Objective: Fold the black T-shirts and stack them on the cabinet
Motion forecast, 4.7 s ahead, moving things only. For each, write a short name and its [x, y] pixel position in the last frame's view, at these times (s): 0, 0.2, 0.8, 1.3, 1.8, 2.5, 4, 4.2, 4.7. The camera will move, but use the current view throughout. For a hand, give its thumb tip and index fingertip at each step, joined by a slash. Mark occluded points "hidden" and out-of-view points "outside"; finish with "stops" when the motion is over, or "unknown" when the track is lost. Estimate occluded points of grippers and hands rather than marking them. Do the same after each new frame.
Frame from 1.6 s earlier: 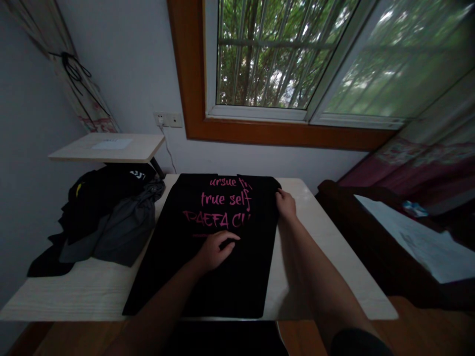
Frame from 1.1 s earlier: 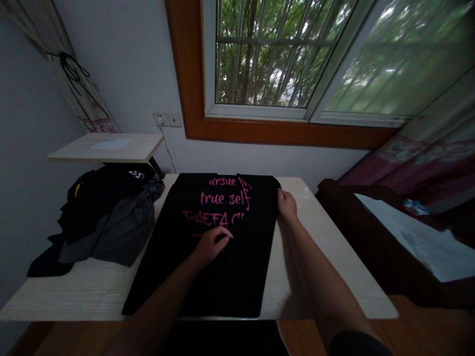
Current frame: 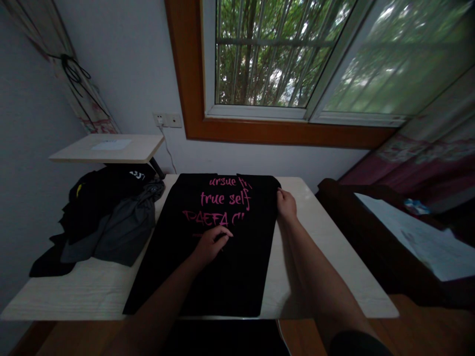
black T-shirt with pink lettering: [214, 237] [214, 237] [214, 237] [214, 238] [207, 238] [193, 236] [253, 240] stops
left hand: [227, 237]/[231, 237] [227, 237]/[231, 237] [227, 240]/[232, 240] [228, 243]/[233, 244] [187, 236]/[191, 238] [134, 255]/[136, 247] [218, 284]/[227, 271] [204, 237]/[208, 231] [212, 193]/[202, 184]
right hand: [279, 192]/[277, 189] [278, 191]/[276, 187] [275, 186]/[275, 181] [276, 182]/[274, 183] [254, 160]/[248, 166] [222, 203]/[225, 192] [290, 231]/[287, 231] [294, 226]/[290, 221] [299, 235]/[302, 229]

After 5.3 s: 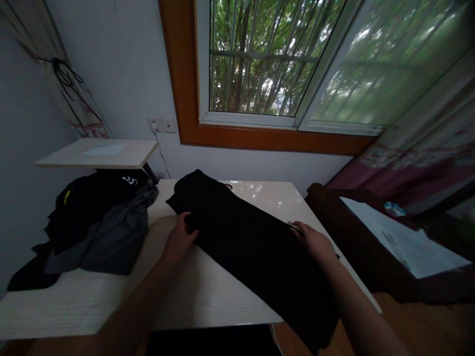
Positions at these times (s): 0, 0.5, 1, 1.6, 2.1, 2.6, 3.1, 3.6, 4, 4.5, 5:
left hand: [197, 229]/[190, 213] [173, 223]/[177, 212] [168, 215]/[177, 207] [162, 215]/[170, 209] [158, 224]/[166, 218] [161, 225]/[164, 219] [167, 219]/[152, 208] [166, 217]/[148, 205] [163, 219]/[149, 206] [156, 225]/[144, 211] [193, 208]/[196, 198]
right hand: [293, 230]/[294, 225] [292, 218]/[293, 214] [240, 243]/[241, 236] [232, 248]/[228, 246] [231, 257]/[228, 255] [230, 260]/[228, 261] [257, 221]/[255, 214] [261, 222]/[258, 215] [268, 223]/[265, 217] [271, 225]/[267, 219] [232, 222]/[231, 212]

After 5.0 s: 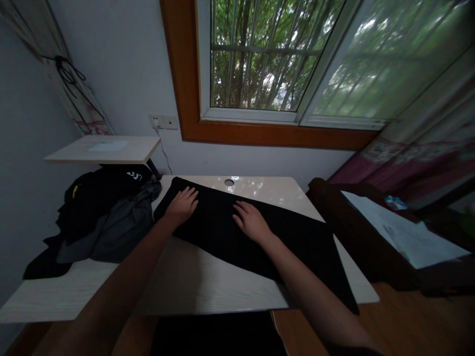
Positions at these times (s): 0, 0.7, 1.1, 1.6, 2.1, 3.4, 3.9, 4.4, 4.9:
black T-shirt with pink lettering: [243, 232] [243, 232] [244, 232] [243, 233] [246, 231] [239, 228] [240, 228] [240, 227] [236, 223]
left hand: [196, 202]/[198, 193] [195, 193]/[194, 185] [189, 192]/[192, 189] [182, 238]/[191, 224] [165, 214]/[180, 206] [166, 201]/[174, 193] [165, 206]/[167, 194] [176, 199]/[164, 189] [174, 183]/[166, 172]
right hand: [235, 216]/[233, 206] [222, 236]/[220, 218] [250, 234]/[246, 222] [254, 261]/[246, 240] [246, 265]/[237, 240] [258, 259]/[256, 256] [289, 223]/[288, 218] [293, 218]/[295, 215] [288, 219]/[285, 215]

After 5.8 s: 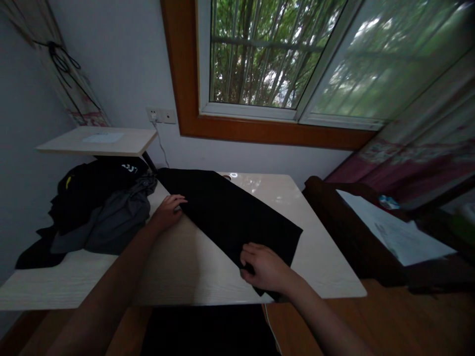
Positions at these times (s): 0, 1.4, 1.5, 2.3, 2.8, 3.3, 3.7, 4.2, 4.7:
right hand: [246, 272]/[244, 268] [296, 233]/[299, 227] [298, 232]/[299, 226] [293, 237]/[292, 229] [295, 235]/[295, 236] [289, 249]/[293, 251] [286, 260]/[282, 253] [278, 239]/[279, 243] [217, 235]/[213, 219]

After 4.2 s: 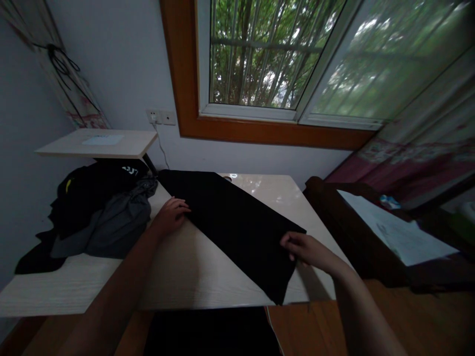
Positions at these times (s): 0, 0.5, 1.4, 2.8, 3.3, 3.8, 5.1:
black T-shirt with pink lettering: [235, 224] [235, 223] [236, 224] [239, 225] [226, 231] [220, 232] [222, 231]
left hand: [183, 215]/[192, 212] [182, 214]/[191, 213] [179, 198]/[173, 189] [220, 230]/[209, 206] [199, 251]/[205, 229] [180, 209]/[178, 199] unknown
right hand: [280, 241]/[281, 244] [219, 238]/[215, 220] [269, 211]/[271, 205] [274, 225]/[271, 213] [273, 251]/[264, 234] [250, 216]/[246, 206] [246, 223]/[243, 215]

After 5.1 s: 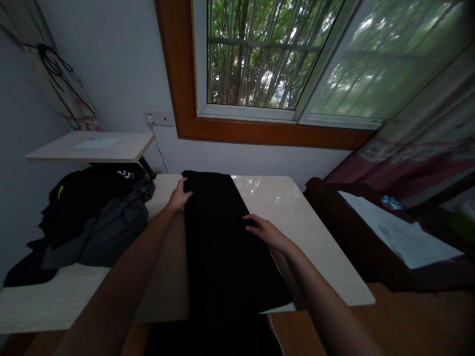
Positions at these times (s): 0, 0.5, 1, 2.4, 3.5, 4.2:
right hand: [246, 228]/[243, 219] [244, 212]/[241, 207] [233, 185]/[231, 188] [251, 218]/[249, 209] [243, 222]/[238, 212] [237, 207]/[236, 197]

